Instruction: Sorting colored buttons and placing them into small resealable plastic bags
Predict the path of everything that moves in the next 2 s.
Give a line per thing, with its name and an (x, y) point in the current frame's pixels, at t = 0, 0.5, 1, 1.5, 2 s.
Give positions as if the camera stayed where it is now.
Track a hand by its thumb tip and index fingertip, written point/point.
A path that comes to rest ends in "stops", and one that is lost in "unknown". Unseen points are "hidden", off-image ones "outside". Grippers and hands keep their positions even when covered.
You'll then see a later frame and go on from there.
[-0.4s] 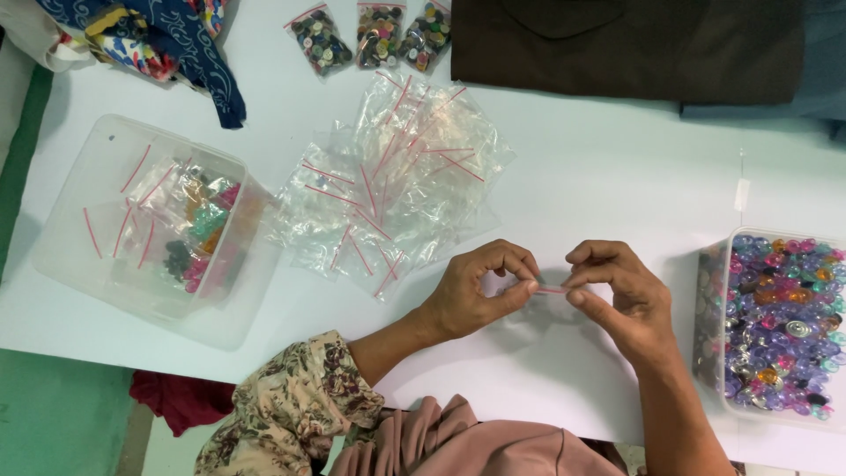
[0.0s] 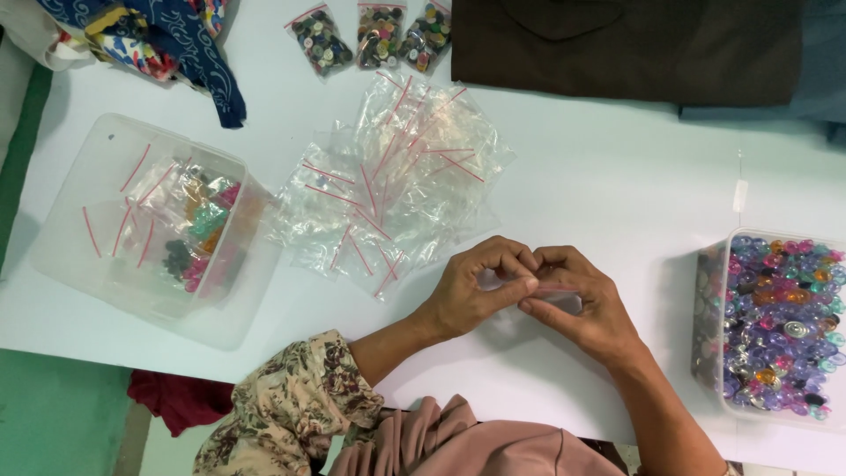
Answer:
small clear zip bag of black buttons: (553, 296) (534, 289) (525, 277) (431, 260) (195, 260)
left hand: (533, 283)/(532, 283) (515, 261)/(515, 261) (498, 245)/(497, 247) (369, 252)/(373, 260) (123, 269)/(133, 272)
right hand: (521, 308)/(522, 297) (511, 314)/(512, 311) (523, 304)/(517, 285) (463, 274)/(455, 236) (221, 267)/(207, 209)

